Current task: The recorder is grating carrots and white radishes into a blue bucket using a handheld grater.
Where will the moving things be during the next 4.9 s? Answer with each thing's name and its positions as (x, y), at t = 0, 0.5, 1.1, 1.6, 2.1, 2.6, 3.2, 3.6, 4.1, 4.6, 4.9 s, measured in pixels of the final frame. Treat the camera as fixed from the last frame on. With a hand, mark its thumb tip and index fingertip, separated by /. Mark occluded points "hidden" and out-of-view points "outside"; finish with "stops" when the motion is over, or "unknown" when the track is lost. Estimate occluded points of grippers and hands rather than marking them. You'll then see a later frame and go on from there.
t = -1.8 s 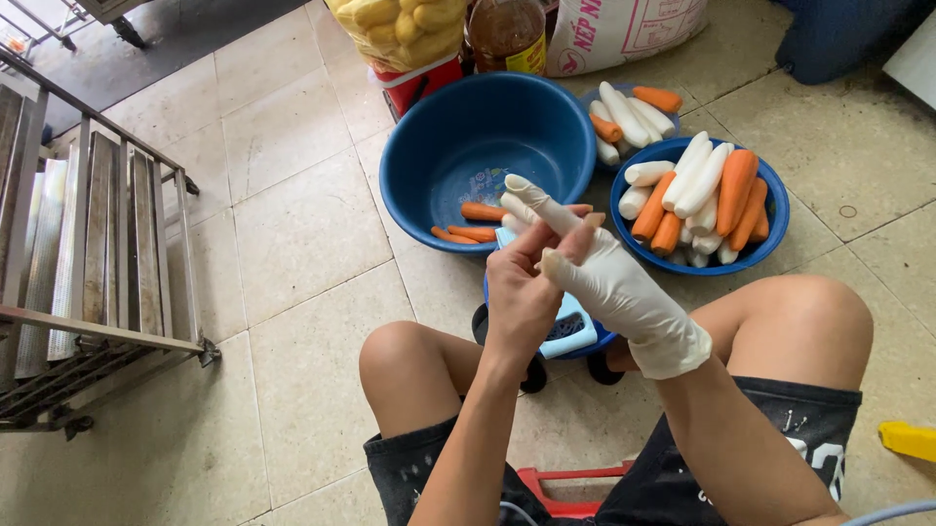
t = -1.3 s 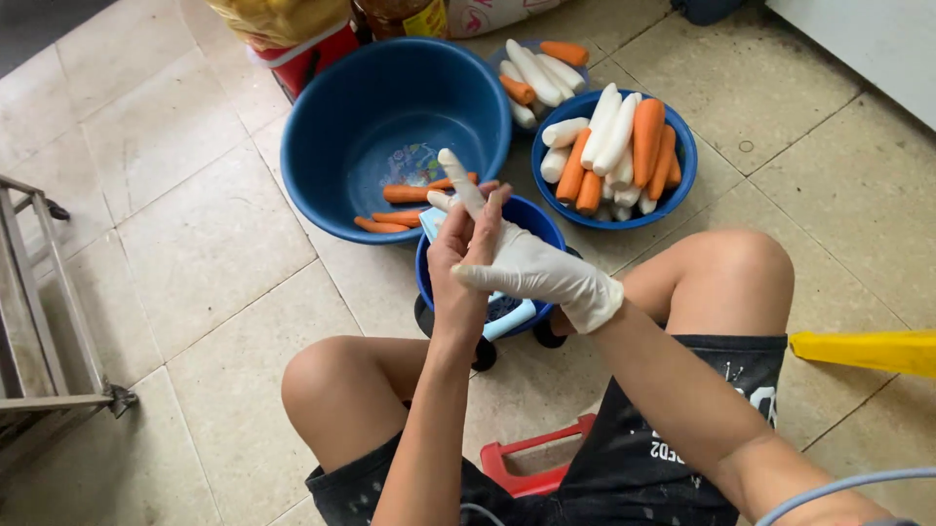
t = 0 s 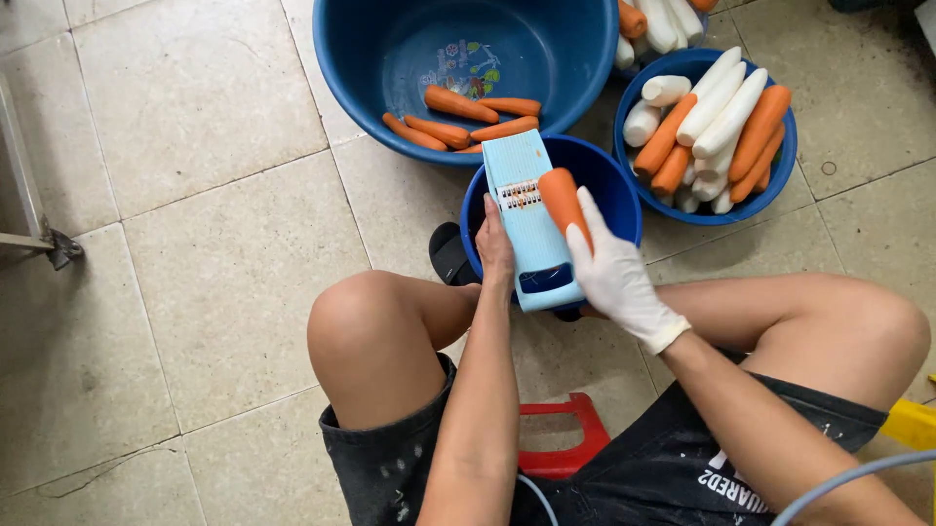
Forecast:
large peeled carrot: (566, 210) (500, 119) (522, 222) (521, 254) (522, 240) (510, 216) (487, 123) (510, 186) (508, 182) (509, 176) (526, 231)
right hand: (572, 229)/(592, 185) (504, 146)/(519, 108) (524, 246)/(530, 205) (520, 262)/(524, 221) (525, 263)/(530, 220) (514, 242)/(519, 205) (500, 151)/(507, 117) (515, 205)/(522, 170) (514, 202)/(521, 168) (513, 198)/(524, 161) (535, 254)/(538, 217)

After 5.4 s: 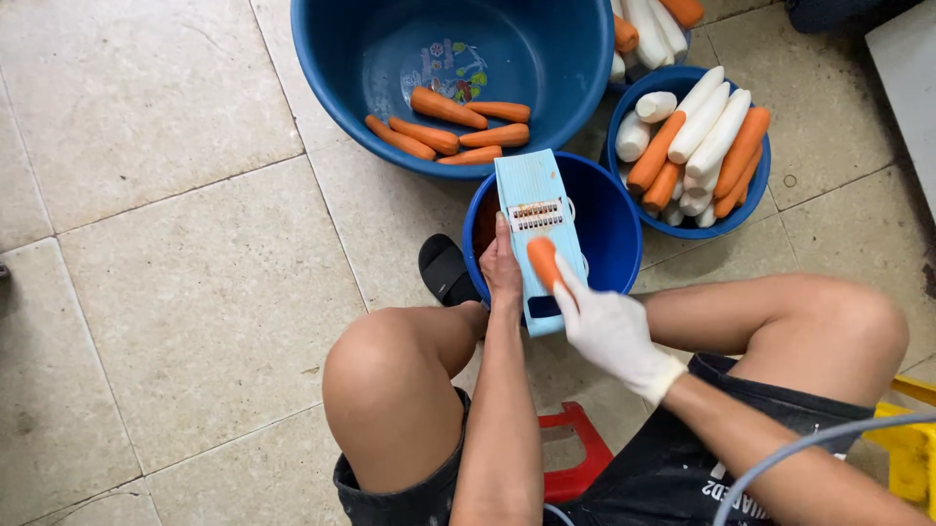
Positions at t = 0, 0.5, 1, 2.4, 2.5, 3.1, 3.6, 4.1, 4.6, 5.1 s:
large peeled carrot: (547, 267) (550, 270) (548, 271) (547, 211) (553, 277) (547, 248) (527, 150) (517, 140) (639, 216) (577, 252)
right hand: (560, 291)/(562, 249) (560, 294)/(560, 257) (557, 286)/(553, 249) (553, 226)/(551, 196) (559, 287)/(555, 256) (559, 275)/(559, 237) (535, 165)/(533, 138) (530, 149)/(526, 130) (654, 205)/(625, 217) (580, 266)/(586, 242)

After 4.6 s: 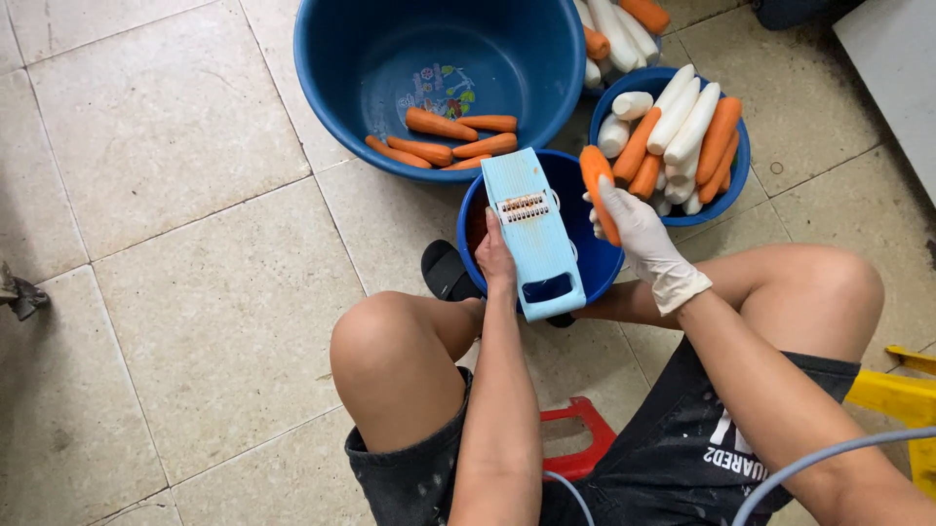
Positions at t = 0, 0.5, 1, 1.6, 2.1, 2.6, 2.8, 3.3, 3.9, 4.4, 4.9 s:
large peeled carrot: (601, 193) (546, 230) (534, 239) (522, 236) (526, 247) (525, 256) (505, 179) (505, 170) stops
right hand: (612, 181)/(590, 197) (549, 241)/(554, 220) (536, 259)/(538, 223) (528, 257)/(524, 226) (537, 262)/(531, 235) (533, 265)/(525, 238) (510, 193)/(507, 174) (509, 180)/(506, 161) (496, 156)/(494, 144) (500, 164)/(496, 159) (499, 158)/(495, 154)

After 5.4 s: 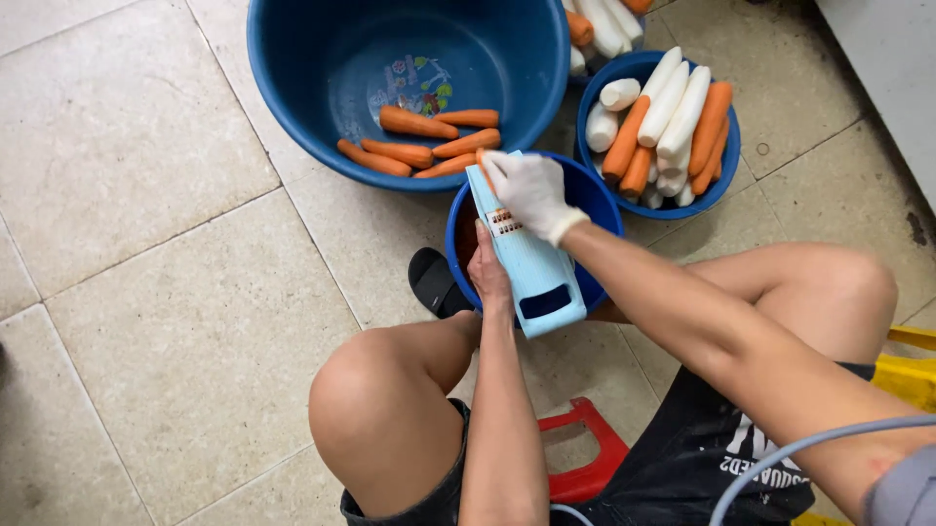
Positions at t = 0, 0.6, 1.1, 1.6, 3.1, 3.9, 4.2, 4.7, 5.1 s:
large peeled carrot: (488, 174) (514, 231) (519, 206) hidden (502, 169) (526, 240) (518, 206) (511, 192) (499, 161)
right hand: (491, 162)/(493, 168) (512, 223)/(517, 224) (511, 206)/(514, 195) (511, 205)/(519, 211) (499, 170)/(509, 176) (530, 245)/(536, 249) (522, 205)/(527, 205) (517, 190)/(519, 196) (509, 168)/(512, 172)

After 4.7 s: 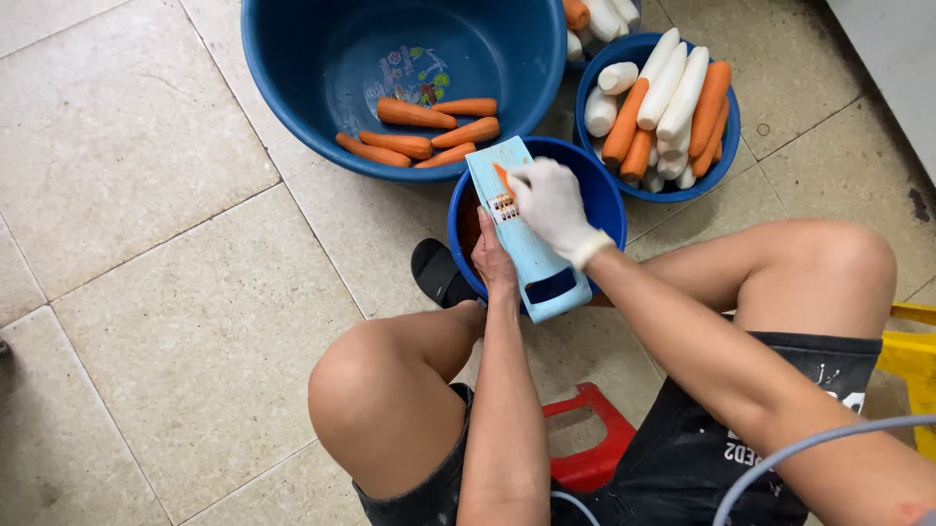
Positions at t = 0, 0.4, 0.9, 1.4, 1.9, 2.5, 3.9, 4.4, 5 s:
large peeled carrot: (505, 180) (491, 148) (496, 168) (518, 231) (556, 181) hidden hidden hidden hidden
thick tapered peeled carrot: (417, 114) (417, 114) (417, 114) (417, 114) (417, 114) (413, 95) (545, 261) (541, 276) (523, 230)
right hand: (511, 177)/(512, 184) (501, 155)/(505, 160) (499, 171)/(503, 176) (524, 234)/(521, 228) (561, 176)/(557, 172) (439, 105)/(435, 90) (545, 286)/(563, 233) (545, 287)/(548, 236) (529, 255)/(540, 201)

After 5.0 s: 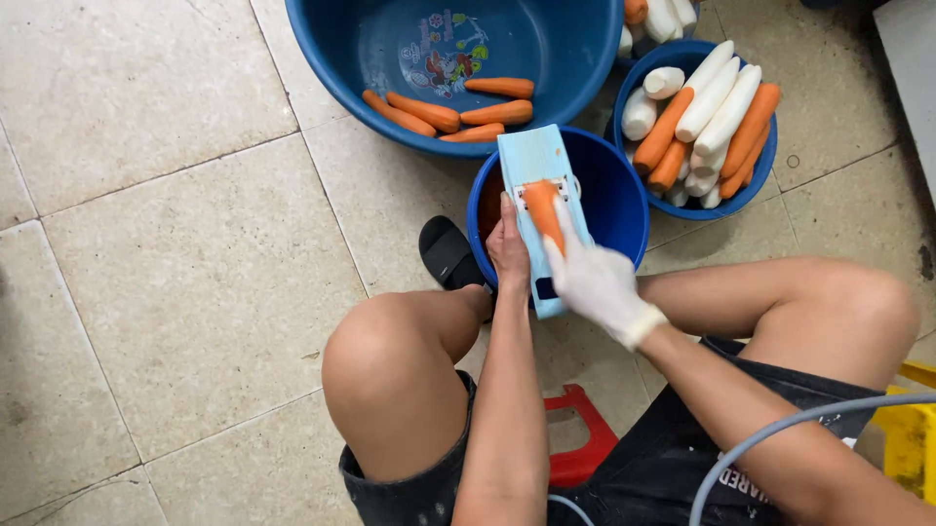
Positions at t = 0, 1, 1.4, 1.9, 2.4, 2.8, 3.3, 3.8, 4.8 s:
thick tapered peeled carrot: (548, 221) (537, 209) (556, 270) (556, 270) (559, 264) (542, 185) (539, 177) (530, 153) (529, 116)
right hand: (548, 247)/(568, 194) (539, 240)/(552, 189) (564, 288)/(575, 240) (564, 282)/(571, 235) (568, 280)/(577, 230) (549, 213)/(549, 174) (544, 200)/(557, 150) (537, 177)/(550, 130) (531, 144)/(541, 99)

